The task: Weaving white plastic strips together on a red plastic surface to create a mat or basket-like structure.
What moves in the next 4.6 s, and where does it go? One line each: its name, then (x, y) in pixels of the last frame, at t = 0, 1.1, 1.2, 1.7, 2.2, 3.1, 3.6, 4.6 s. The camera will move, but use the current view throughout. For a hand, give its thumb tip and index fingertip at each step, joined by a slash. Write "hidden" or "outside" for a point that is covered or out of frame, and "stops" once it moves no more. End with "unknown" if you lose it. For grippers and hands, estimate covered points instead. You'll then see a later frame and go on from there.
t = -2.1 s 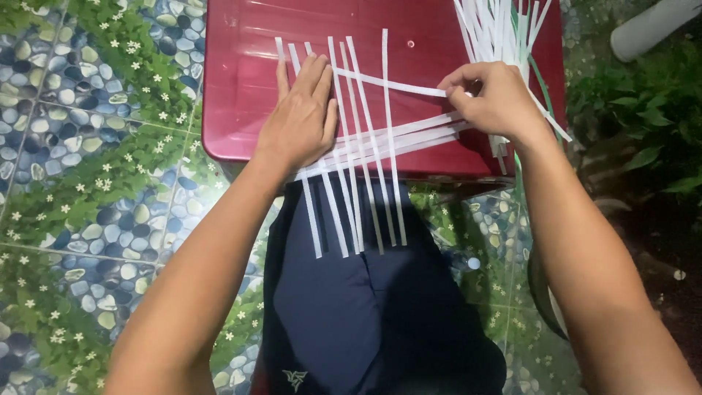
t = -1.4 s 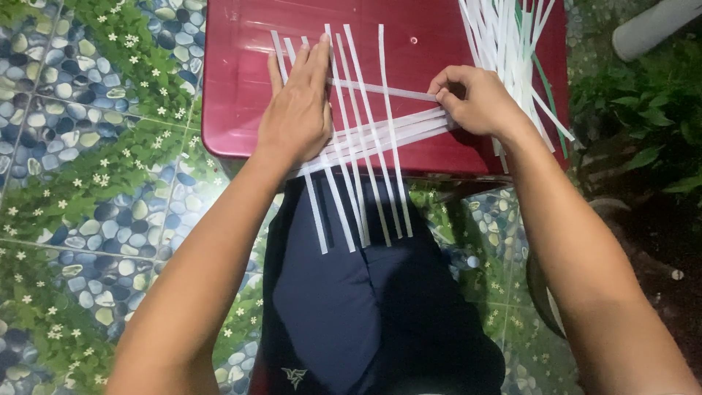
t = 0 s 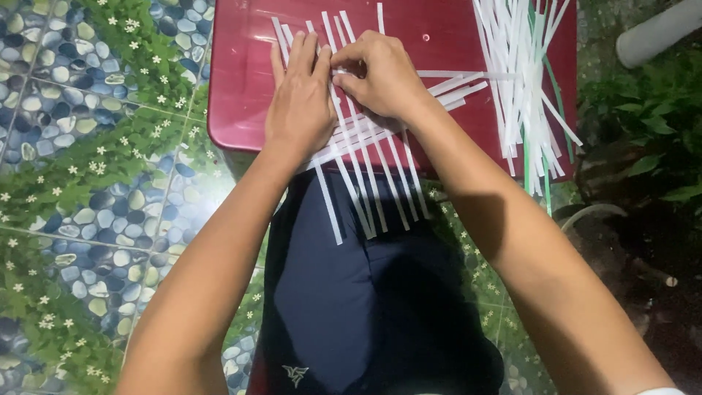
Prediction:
single white plastic strip: (426, 74) (425, 73) (426, 72) (424, 65) (421, 62) (426, 53) (412, 59) (409, 63)
left hand: (322, 85)/(326, 46) (310, 96)/(309, 20) (310, 99)/(302, 18) (310, 96)/(300, 20) (312, 91)/(301, 23) (313, 89)/(302, 24) (312, 91)/(305, 27) (312, 91)/(313, 33)
right hand: (336, 78)/(331, 63) (340, 57)/(338, 64) (342, 58)/(340, 66) (337, 56)/(339, 63) (336, 59)/(336, 60) (326, 66)/(333, 51) (403, 64)/(399, 56) (393, 66)/(387, 65)

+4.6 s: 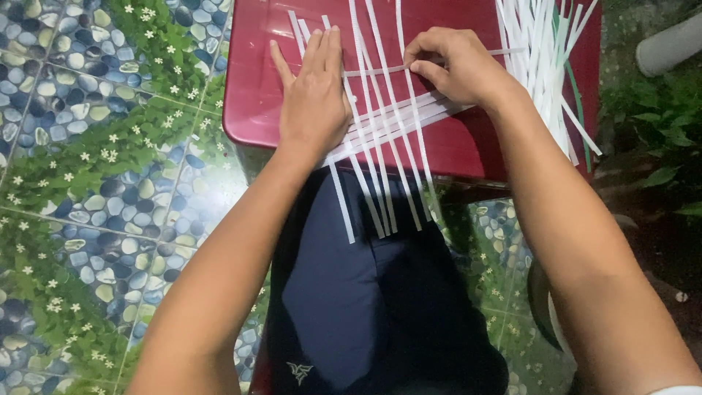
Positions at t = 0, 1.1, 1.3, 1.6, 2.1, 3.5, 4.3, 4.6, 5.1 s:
single white plastic strip: (430, 63) (437, 71) (434, 72) (439, 68) (432, 72) (462, 118) (460, 118) (456, 118) (439, 124)
woven white strip lattice: (373, 127) (369, 126) (368, 126) (367, 127) (369, 126) (379, 165) (381, 157) (377, 161) (374, 161)
left hand: (330, 87)/(334, 28) (293, 87)/(313, 34) (293, 87)/(305, 29) (291, 86)/(304, 30) (294, 84)/(304, 26) (354, 136)/(341, 133) (349, 144)/(347, 133) (342, 134)/(339, 122) (341, 130)/(335, 117)
right hand: (414, 65)/(408, 64) (413, 66)/(399, 70) (418, 67)/(402, 71) (428, 65)/(411, 75) (417, 69)/(402, 77) (442, 113)/(422, 114) (439, 111)/(424, 111) (434, 115)/(423, 109) (421, 126)/(412, 119)

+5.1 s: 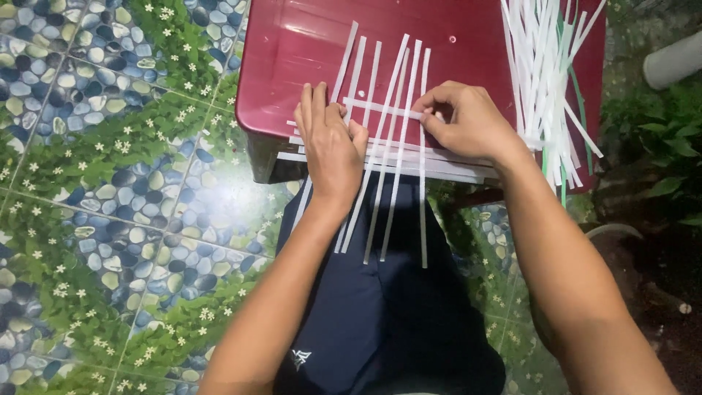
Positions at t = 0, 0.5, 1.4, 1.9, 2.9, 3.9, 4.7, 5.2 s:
single white plastic strip: (442, 121) (437, 117) (434, 110) (434, 113) (426, 101) (423, 82) (403, 74) (403, 74)
woven white strip lattice: (378, 155) (378, 155) (380, 150) (379, 152) (382, 143) (386, 111) (381, 112) (376, 111)
left hand: (348, 124)/(343, 111) (357, 113)/(336, 85) (330, 124)/(272, 90) (346, 125)/(305, 92) (377, 136)/(324, 95) (372, 97)/(346, 58) (341, 137)/(263, 111) (344, 177)/(273, 151)
right hand: (425, 122)/(416, 115) (422, 113)/(415, 107) (424, 116)/(419, 95) (438, 121)/(433, 109) (437, 108)/(429, 99) (448, 103)/(444, 87) (341, 132)/(326, 80) (315, 149)/(305, 103)

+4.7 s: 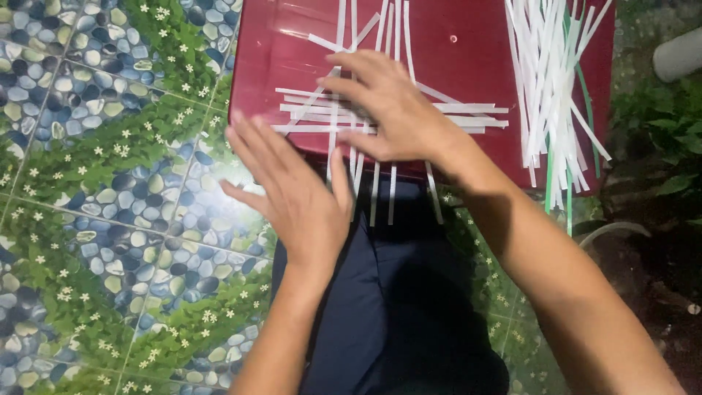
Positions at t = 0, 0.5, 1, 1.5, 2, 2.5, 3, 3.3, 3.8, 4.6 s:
single white plastic strip: (417, 86) (417, 86) (417, 86) (417, 86) (417, 86) (406, 77) (403, 75) (404, 82) (402, 99) (417, 99)
left hand: (336, 143)/(253, 119) (341, 181)/(266, 157) (342, 181)/(290, 164) (310, 165)/(274, 133) (326, 53)/(323, 3) (337, 59)/(336, 22) (332, 59)/(331, 23) (331, 60)/(329, 33) (318, 69)/(322, 53) (324, 82)/(330, 38)
right hand: (337, 137)/(319, 83) (310, 154)/(298, 107) (307, 155)/(312, 111) (319, 133)/(319, 112) (319, 117)/(331, 36) (330, 117)/(335, 40) (360, 108)/(381, 50) (362, 111)/(378, 58) (356, 110)/(371, 69) (330, 122)/(325, 94)

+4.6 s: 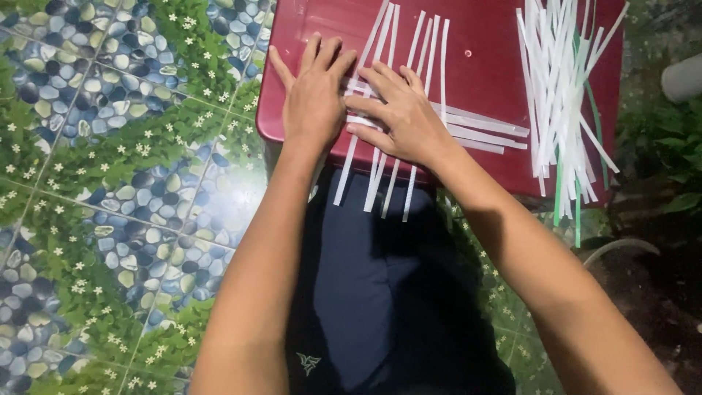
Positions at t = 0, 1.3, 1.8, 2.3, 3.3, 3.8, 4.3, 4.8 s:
left hand: (345, 91)/(353, 50) (325, 94)/(358, 50) (328, 94)/(358, 52) (328, 95)/(350, 52) (337, 84)/(349, 54) (341, 88)/(350, 53) (326, 92)/(352, 49) (324, 92)/(355, 45)
right hand: (350, 128)/(347, 101) (358, 137)/(376, 60) (354, 136)/(372, 58) (359, 134)/(349, 89) (357, 136)/(351, 96) (360, 139)/(354, 99) (370, 135)/(364, 85) (384, 147)/(394, 70)

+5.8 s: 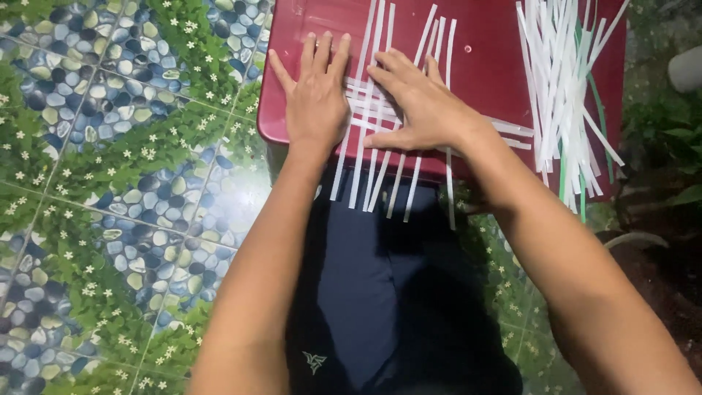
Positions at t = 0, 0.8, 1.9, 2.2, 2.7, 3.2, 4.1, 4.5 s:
left hand: (324, 86)/(346, 36) (352, 86)/(362, 44) stops
right hand: (367, 145)/(369, 66) (377, 143)/(383, 66) (367, 135)/(370, 95) (367, 135)/(377, 87) (367, 139)/(379, 91) (376, 138)/(386, 85) (393, 159)/(404, 85) (404, 161)/(418, 85)

